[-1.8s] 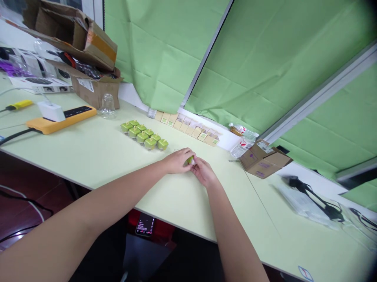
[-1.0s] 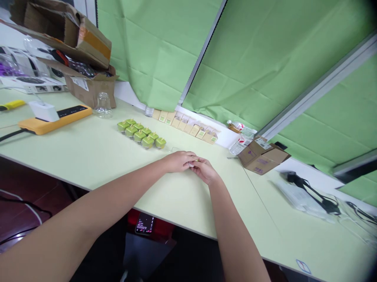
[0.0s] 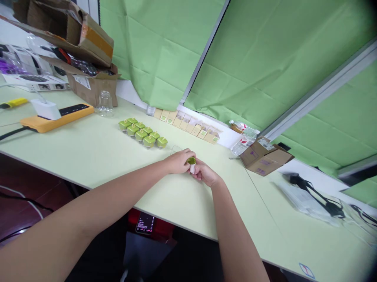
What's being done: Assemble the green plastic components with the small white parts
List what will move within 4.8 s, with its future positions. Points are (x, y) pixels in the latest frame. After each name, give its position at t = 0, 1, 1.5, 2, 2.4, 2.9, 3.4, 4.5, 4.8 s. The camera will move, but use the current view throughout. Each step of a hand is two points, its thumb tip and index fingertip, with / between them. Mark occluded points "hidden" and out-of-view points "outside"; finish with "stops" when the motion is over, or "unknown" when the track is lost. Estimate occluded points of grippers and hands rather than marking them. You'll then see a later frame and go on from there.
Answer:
green plastic cap: (191, 161) (187, 152) (191, 151) (196, 148) (193, 150) (191, 154) (193, 153) (194, 153) (196, 154)
small white round part: (193, 168) (190, 161) stops
left hand: (187, 163)/(197, 160) (187, 153)/(191, 150) (189, 152)/(194, 143) (193, 149)/(189, 147) (195, 153)/(194, 153) (194, 156)/(192, 156) (196, 155)/(195, 153) (196, 153)/(193, 154) (194, 153)/(192, 155)
right hand: (195, 172)/(189, 163) (197, 166)/(193, 162) (198, 154)/(195, 152) (199, 151)/(197, 152) (198, 152)/(198, 151) (195, 155)/(193, 152) (198, 152)/(197, 152) (198, 151)/(196, 152) (199, 152)/(197, 148)

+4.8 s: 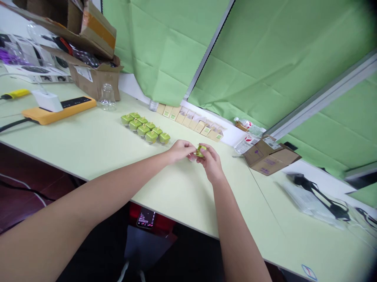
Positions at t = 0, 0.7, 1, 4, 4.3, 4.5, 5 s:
green plastic cap: (200, 151) (209, 154) (190, 164) (190, 162) (191, 162) (191, 162) (193, 158)
left hand: (197, 150)/(195, 151) (198, 144)/(193, 147) (196, 144)/(190, 147) (193, 168)/(197, 159) (193, 168)/(196, 159) (192, 169)/(196, 159) (195, 164)/(198, 156)
right hand: (203, 149)/(201, 145) (206, 152)/(204, 152) (193, 161)/(190, 159) unknown

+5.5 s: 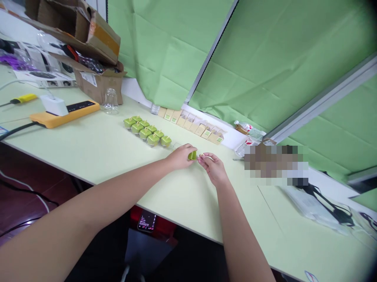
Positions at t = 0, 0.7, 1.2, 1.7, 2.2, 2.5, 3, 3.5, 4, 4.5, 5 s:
green plastic cap: (192, 156) (193, 159) (194, 159) (201, 155) (199, 156) (198, 155) (199, 154) (197, 155) (199, 157) (199, 158) (202, 156)
left hand: (194, 160)/(198, 152) (192, 162)/(203, 157) (193, 161)/(204, 156) (196, 157)/(200, 152) (195, 156)/(197, 152) (193, 156)/(195, 152) (194, 154)/(195, 156) (192, 154)/(191, 158) (194, 157)/(193, 161) (193, 155)/(194, 160) (199, 154)/(198, 158)
right hand: (202, 155)/(204, 155) (196, 159)/(194, 160) (196, 158)/(195, 158) (200, 155)/(200, 154) (198, 156)/(197, 154) (198, 155)/(196, 153) (199, 154)/(197, 151) (197, 155)/(196, 153) (198, 156)/(201, 153) (198, 158)/(198, 155) (201, 155)/(201, 152)

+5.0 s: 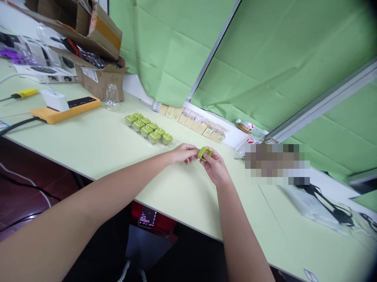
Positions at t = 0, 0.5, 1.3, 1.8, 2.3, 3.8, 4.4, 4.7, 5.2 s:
green plastic cap: (204, 154) (200, 153) (196, 149) (198, 155) stops
left hand: (201, 152)/(199, 156) (202, 147)/(203, 157) (197, 142)/(203, 148) (201, 146)/(204, 153) (202, 148)/(204, 155) stops

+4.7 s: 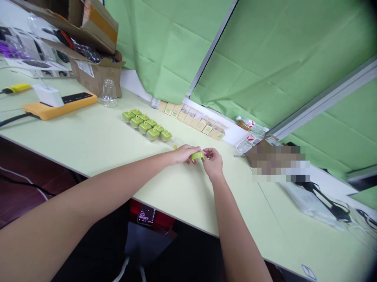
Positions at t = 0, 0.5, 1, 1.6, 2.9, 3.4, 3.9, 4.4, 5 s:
green plastic cap: (198, 156) (198, 155) (198, 156) (199, 156) (198, 155) (193, 140) (192, 142) stops
left hand: (202, 147)/(205, 154) (202, 147)/(206, 154) (203, 147)/(206, 155) (202, 147)/(205, 155) (201, 146)/(205, 153) (195, 132)/(198, 139) (194, 133)/(197, 139) (194, 133)/(198, 139) (194, 134)/(197, 142)

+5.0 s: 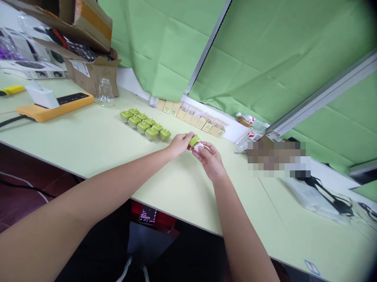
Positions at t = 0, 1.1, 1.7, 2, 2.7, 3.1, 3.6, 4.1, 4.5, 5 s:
left hand: (194, 132)/(197, 140) (194, 133)/(197, 141) (194, 133)/(197, 140) (194, 133)/(197, 141) (192, 135)/(197, 141) (192, 135)/(198, 141) (191, 136)/(197, 142) (192, 135)/(198, 142) (191, 139)/(196, 144) (189, 140)/(194, 145)

